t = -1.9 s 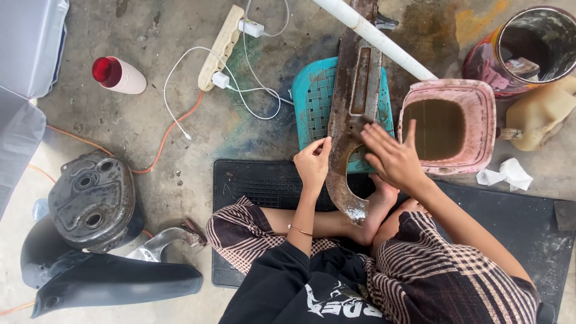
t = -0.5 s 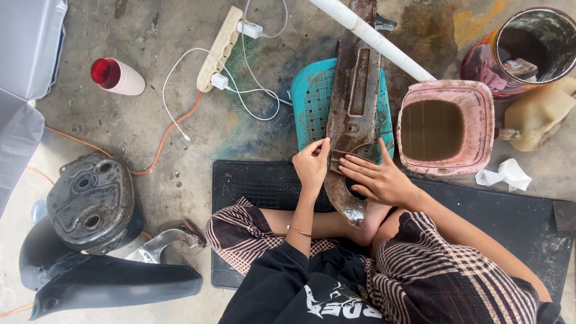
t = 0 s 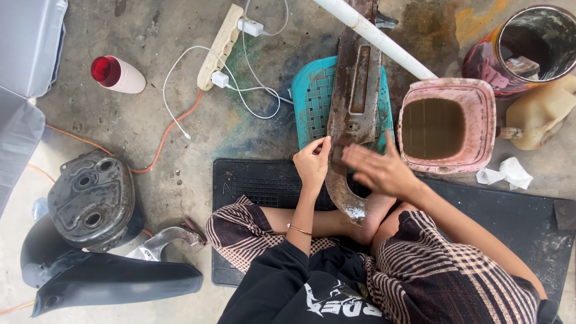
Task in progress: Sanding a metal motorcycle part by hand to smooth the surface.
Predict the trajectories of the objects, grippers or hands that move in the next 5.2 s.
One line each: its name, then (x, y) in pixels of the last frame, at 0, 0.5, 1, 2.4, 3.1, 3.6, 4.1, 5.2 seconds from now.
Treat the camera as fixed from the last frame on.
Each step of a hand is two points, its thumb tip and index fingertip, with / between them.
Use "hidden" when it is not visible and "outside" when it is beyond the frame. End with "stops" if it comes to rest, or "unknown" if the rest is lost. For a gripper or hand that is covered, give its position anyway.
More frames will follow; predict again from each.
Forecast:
small brown sandpaper piece: (342, 150) (352, 138) (347, 144) (345, 150) (350, 143) (341, 156) (339, 163) (366, 124)
left hand: (329, 139)/(327, 139) (329, 137)/(329, 137) (333, 129)/(332, 131) (331, 129)/(329, 124) stops
right hand: (351, 175)/(342, 156) (359, 162)/(351, 142) (353, 175)/(347, 149) (350, 182)/(343, 153) (350, 179)/(349, 148) (348, 186)/(341, 160) (345, 192)/(337, 167) (357, 164)/(362, 130)

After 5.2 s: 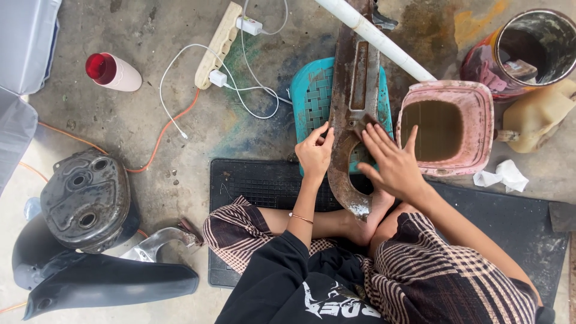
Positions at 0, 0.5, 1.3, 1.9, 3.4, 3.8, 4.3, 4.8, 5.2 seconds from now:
small brown sandpaper piece: (365, 126) (352, 139) (364, 124) (339, 157) (363, 126) (369, 123) (358, 134) (345, 149) (342, 155)
right hand: (356, 166)/(361, 132) (346, 176)/(350, 141) (352, 163)/(357, 133) (340, 197)/(336, 162) (352, 165)/(358, 131) (357, 158)/(365, 129) (348, 170)/(355, 141) (341, 190)/(343, 155) (342, 195)/(342, 160)

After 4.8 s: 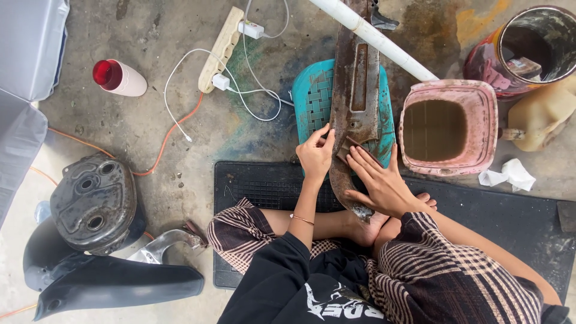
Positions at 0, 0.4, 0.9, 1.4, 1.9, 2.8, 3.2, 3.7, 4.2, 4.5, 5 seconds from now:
small brown sandpaper piece: (347, 150) (345, 156) (361, 135) (366, 128) (345, 154) (341, 161) (341, 160) (341, 161) (344, 155) (345, 151) (342, 157)
right hand: (343, 191)/(345, 156) (344, 196)/(344, 161) (353, 175)/(359, 140) (354, 171)/(361, 134) (347, 195)/(344, 159) (347, 201)/(340, 166) (347, 200)/(340, 164) (348, 200)/(340, 165) (352, 192)/(345, 156) (349, 189)/(346, 153) (346, 200)/(341, 161)

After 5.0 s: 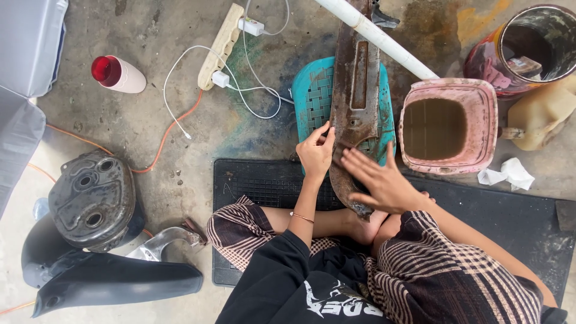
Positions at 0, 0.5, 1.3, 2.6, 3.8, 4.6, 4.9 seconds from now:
small brown sandpaper piece: (342, 155) (341, 158) (366, 127) (367, 126) (339, 162) (369, 124) (357, 137)
right hand: (346, 198)/(340, 159) (345, 200)/(339, 162) (356, 170)/(363, 132) (361, 164)/(364, 131) (346, 204)/(338, 166) (359, 165)/(365, 129) (358, 171)/(355, 141)

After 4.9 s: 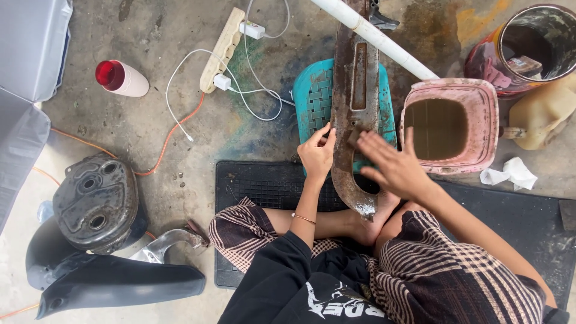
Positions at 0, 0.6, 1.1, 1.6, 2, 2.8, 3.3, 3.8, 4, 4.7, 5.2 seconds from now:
small brown sandpaper piece: (358, 137) (368, 126) (359, 137) (344, 154) (354, 141) (372, 123) (373, 122) (369, 124) (342, 158) (372, 124) (372, 125)
right hand: (359, 172)/(356, 141) (359, 166)/(363, 132) (352, 179)/(358, 141) (345, 197)/(342, 157) (351, 183)/(354, 143) (362, 164)/(368, 129) (362, 162)/(369, 127) (359, 166)/(364, 130) (348, 198)/(341, 163) (365, 163)/(369, 130) (364, 167)/(369, 132)

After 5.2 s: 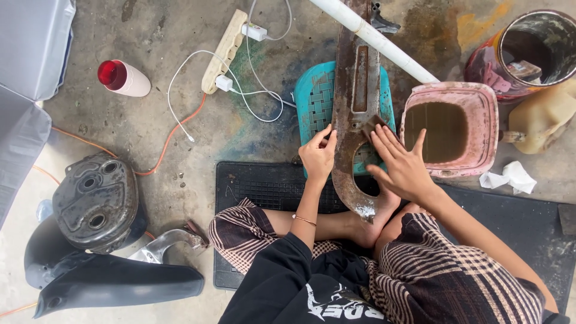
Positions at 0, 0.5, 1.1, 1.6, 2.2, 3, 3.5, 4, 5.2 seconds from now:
small brown sandpaper piece: (373, 127) (360, 139) (343, 164) (344, 163) (354, 145) (344, 159) (347, 155) (350, 151) (347, 156)
right hand: (365, 168)/(370, 134) (358, 184)/(358, 145) (353, 207)/(343, 170) (352, 205)/(344, 169) (358, 182)/(355, 148) (349, 199)/(343, 164) (349, 193)/(345, 159) (351, 187)/(349, 154) (351, 196)/(347, 159)

